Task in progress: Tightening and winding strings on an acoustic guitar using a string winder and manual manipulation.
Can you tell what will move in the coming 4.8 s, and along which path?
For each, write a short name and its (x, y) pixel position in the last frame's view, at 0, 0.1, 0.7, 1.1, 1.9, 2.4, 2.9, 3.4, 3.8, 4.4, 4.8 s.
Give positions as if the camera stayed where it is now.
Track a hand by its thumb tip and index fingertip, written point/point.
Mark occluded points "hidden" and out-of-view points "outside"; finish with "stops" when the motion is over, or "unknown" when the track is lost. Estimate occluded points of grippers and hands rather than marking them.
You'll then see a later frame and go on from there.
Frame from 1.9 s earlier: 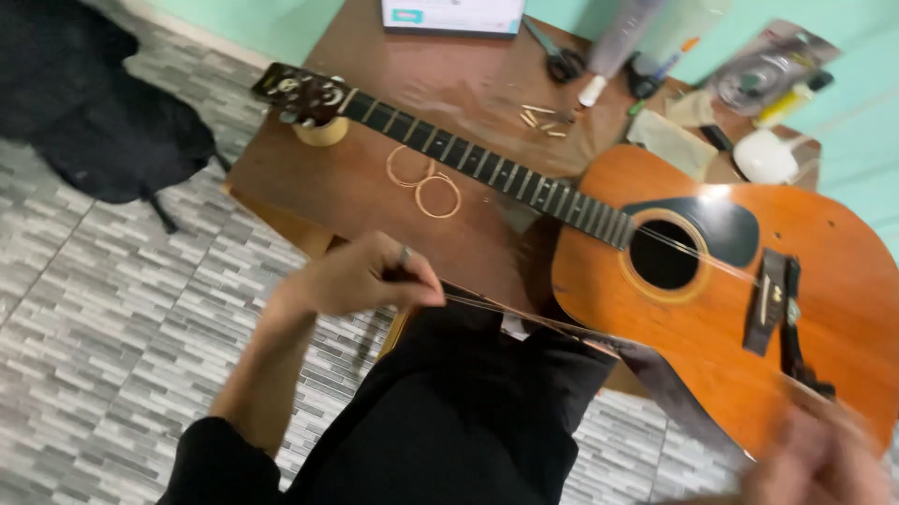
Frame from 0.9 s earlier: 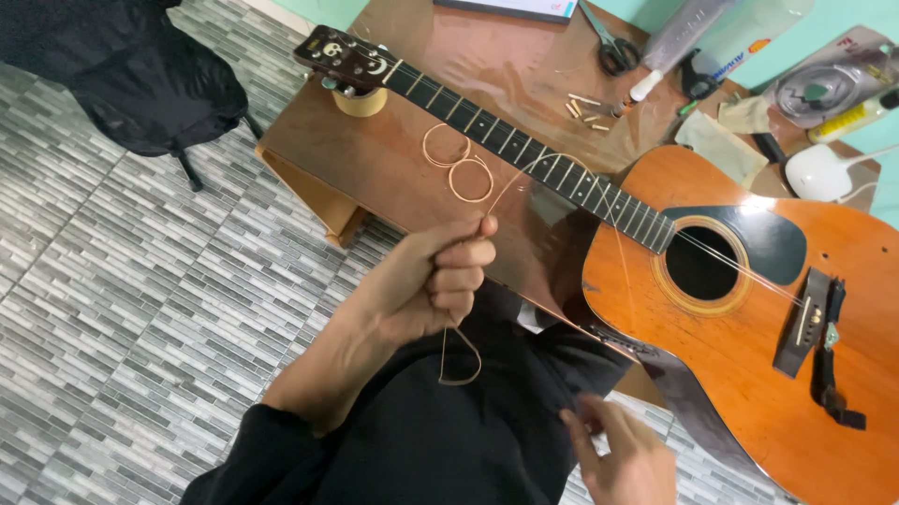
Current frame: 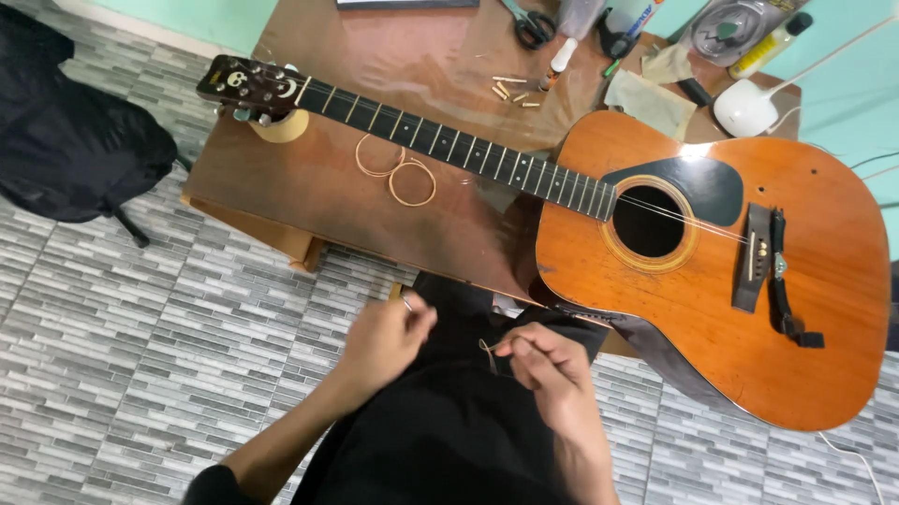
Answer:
loose bronze guitar string: (487, 351) (481, 342) (493, 316) (485, 296) (501, 312) (509, 288) (510, 328) (515, 321) (520, 340) stops
left hand: (443, 326)/(432, 331) (451, 326)/(462, 296) (473, 312)/(480, 311) (429, 289)/(429, 301) (486, 323)/(501, 276) (460, 298)/(485, 294) (498, 324)/(504, 343) (509, 323)/(512, 316) (515, 342)/(514, 341) (519, 343)/(524, 339) (516, 337)/(517, 334)
right hand: (518, 342)/(498, 352) (506, 337)/(487, 348) (522, 323)/(515, 317) (552, 329)/(547, 330) (527, 322)/(520, 324) (553, 304)/(543, 302) (519, 338)/(514, 299) (520, 332)/(520, 326) (527, 337)/(525, 338) (535, 331)/(528, 331) (534, 340)/(533, 344)

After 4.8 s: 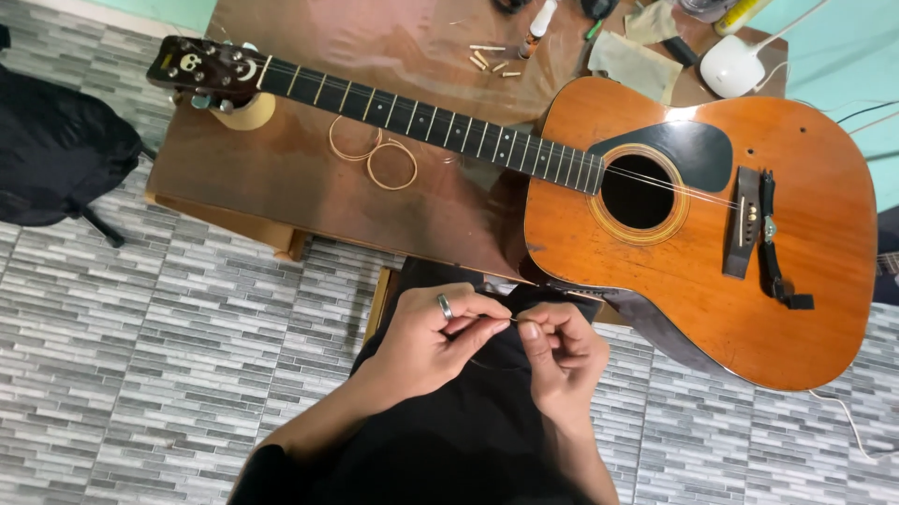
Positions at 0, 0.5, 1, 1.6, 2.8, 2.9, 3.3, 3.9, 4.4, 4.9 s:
left hand: (508, 322)/(508, 318) (517, 327)/(519, 319) (515, 330)/(514, 318) (496, 337)/(486, 344) (503, 344)/(497, 327) (503, 343)/(499, 325) (493, 328)/(495, 323) (490, 331)/(490, 334) (499, 336)/(497, 336) (499, 341)/(495, 334)
right hand: (527, 322)/(526, 325) (535, 317)/(529, 321) (523, 324)/(522, 320) (520, 333)/(522, 336) (527, 345)/(526, 351) (526, 343)/(524, 349) (526, 338)/(526, 345) (524, 329)/(515, 319) (527, 330)/(518, 327) (521, 323)/(510, 323)

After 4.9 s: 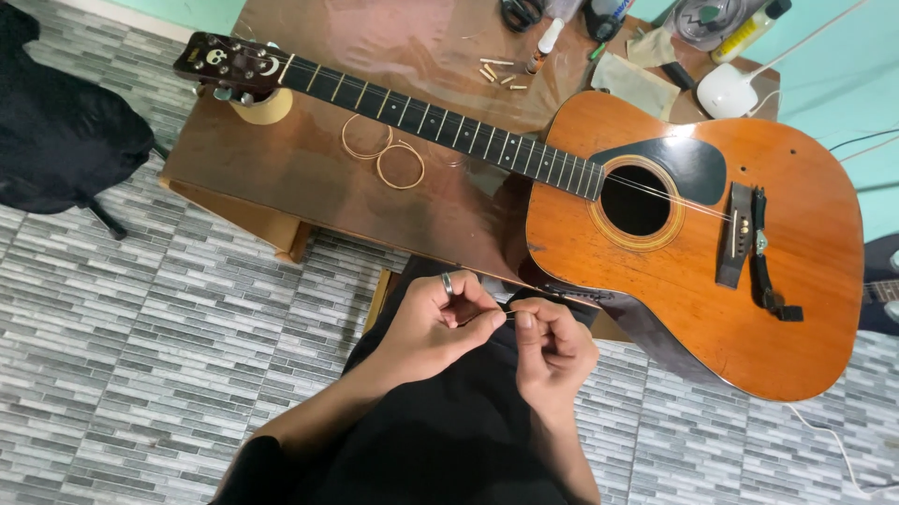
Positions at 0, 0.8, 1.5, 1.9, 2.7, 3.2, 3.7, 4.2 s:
loose bronze guitar string: (510, 314) (502, 303) (514, 302) (509, 309) (499, 321) (496, 329) (498, 310) (505, 319)
left hand: (502, 323)/(498, 317) (493, 308)/(490, 315) (501, 305)/(503, 310) (498, 309)/(494, 322) (489, 317)/(477, 332) (479, 324)/(481, 335) (485, 303)/(491, 314) (484, 307)/(507, 325)
right hand: (522, 310)/(511, 309) (511, 310)/(511, 312) (521, 317)/(525, 306) (516, 318)/(519, 314) (514, 327)/(510, 332) (506, 334)/(504, 328) (508, 315)/(503, 314) (522, 322)/(513, 318)

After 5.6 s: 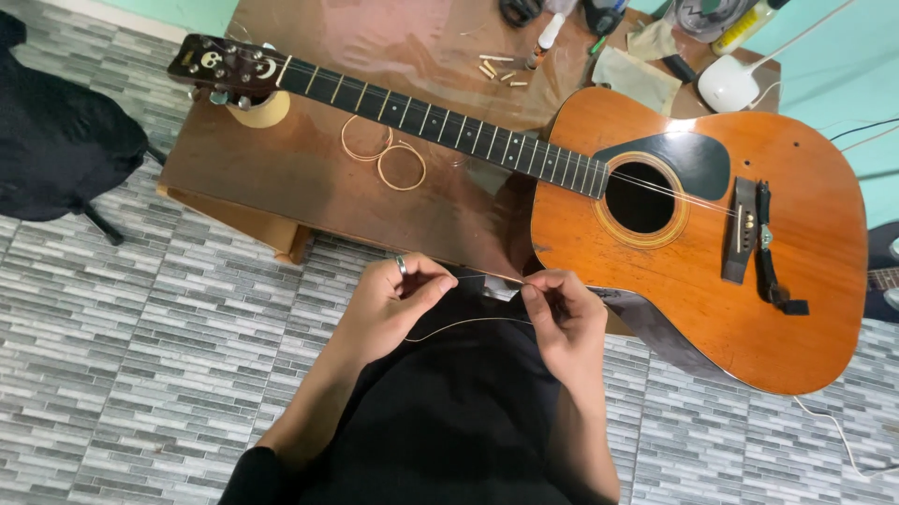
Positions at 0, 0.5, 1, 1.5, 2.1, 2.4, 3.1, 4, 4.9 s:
loose bronze guitar string: (489, 278) (507, 318) (511, 320) (508, 319) (471, 337) (469, 322) (490, 346) (477, 341) (542, 319)
black string winder with cutter: (767, 251) (767, 251) (769, 238) (791, 227) (504, 310) (501, 296) (531, 292) (530, 315) (505, 323)
left hand: (452, 280)/(458, 283) (455, 280)/(462, 290) (454, 275)/(461, 284) (446, 274)/(453, 281) (479, 300)/(477, 278) (463, 282)/(464, 276) (496, 327)/(494, 328) (480, 288)/(495, 304) (477, 316)/(500, 322)
right hand: (530, 287)/(524, 285) (683, 259)/(678, 258) (773, 261)/(768, 260) (793, 268)/(796, 269) (538, 321)/(519, 344) (535, 310)/(515, 321) (546, 302)/(536, 287) (486, 329)/(529, 280) (499, 361)/(477, 279)

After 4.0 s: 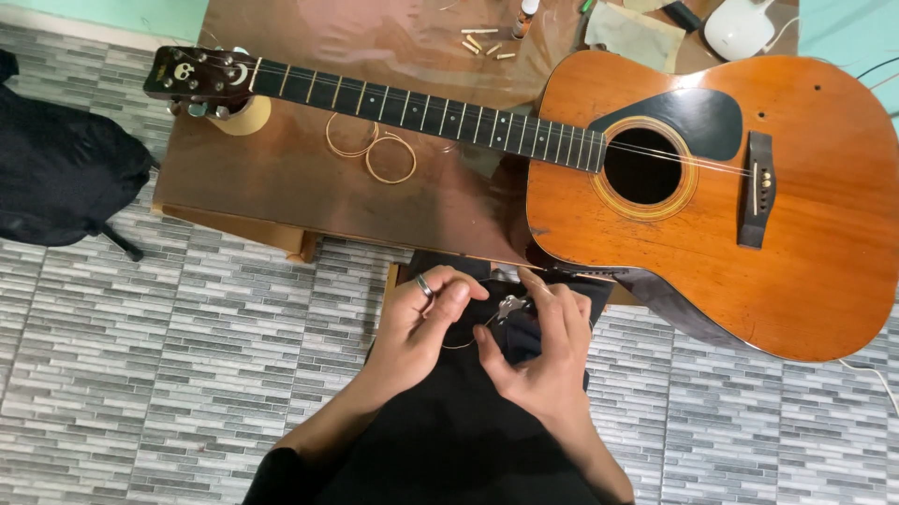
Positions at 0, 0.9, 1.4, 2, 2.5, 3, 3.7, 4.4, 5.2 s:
loose bronze guitar string: (466, 342) (532, 314) (463, 348) (454, 266) (436, 201) (440, 184) (569, 296) (578, 293) (496, 271)
black string winder with cutter: (517, 311) (489, 322) (477, 310) (449, 233) (447, 192) (445, 161) (442, 154) (439, 148) (843, 216)
left hand: (464, 288)/(484, 302) (464, 317)/(490, 320) (452, 310)/(476, 306) (434, 221)/(448, 226) (431, 163)/(442, 169) (428, 154)/(437, 153) (419, 117)/(429, 112) (412, 132)/(424, 127) (385, 253)/(410, 246)
right hand: (479, 326)/(519, 272) (493, 359)/(467, 274) (485, 348)/(461, 267) (435, 250)/(438, 251) (436, 182)/(441, 189) (429, 160)/(445, 171) (433, 130)/(443, 123) (434, 152)/(448, 156) (856, 199)/(836, 198)

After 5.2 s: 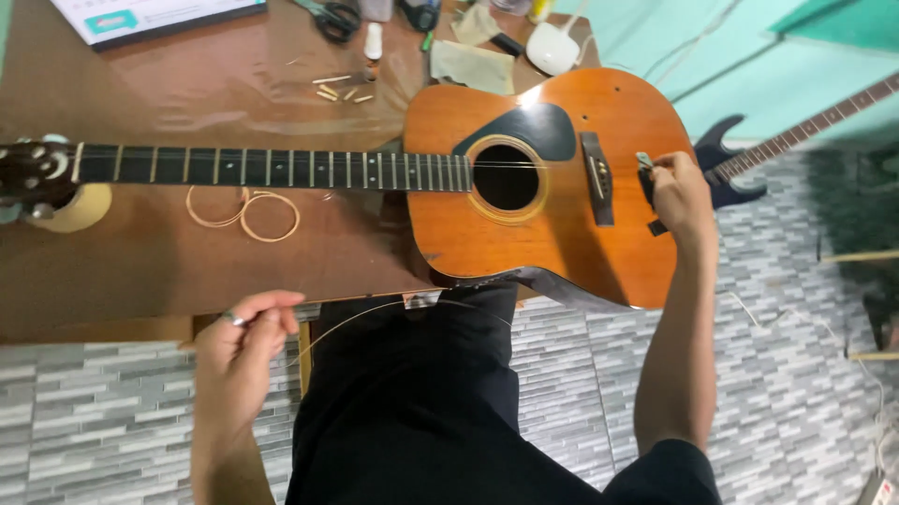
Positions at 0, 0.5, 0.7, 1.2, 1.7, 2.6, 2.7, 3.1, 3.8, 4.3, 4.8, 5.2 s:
loose bronze guitar string: (393, 303) (401, 324) (397, 328) (387, 344) (366, 335) (374, 308) (375, 309) (380, 313) (377, 314) (341, 293) (372, 318) (399, 256)
black string winder with cutter: (650, 185) (624, 186) (625, 188) (627, 185) (610, 202) stops
left hand: (273, 316)/(300, 301) (312, 322)/(340, 314) (316, 323)/(343, 315) (319, 322)/(346, 314) (311, 306)/(339, 287) (352, 315)/(357, 310) (356, 320)/(358, 315) (374, 329)/(377, 323) (365, 329)/(377, 328) (286, 303)/(306, 305) (358, 341)/(359, 296) (335, 286)/(350, 288)
right hand: (658, 170)/(646, 171) (639, 175)/(648, 184) (636, 171)/(631, 173) (636, 176)/(634, 177) (564, 212)/(556, 208) (388, 312)/(386, 305) (392, 310)/(389, 306) (388, 319)/(393, 323) (390, 316)/(392, 318) (388, 314)/(382, 317) (379, 311)/(370, 312) (405, 343)/(402, 337)

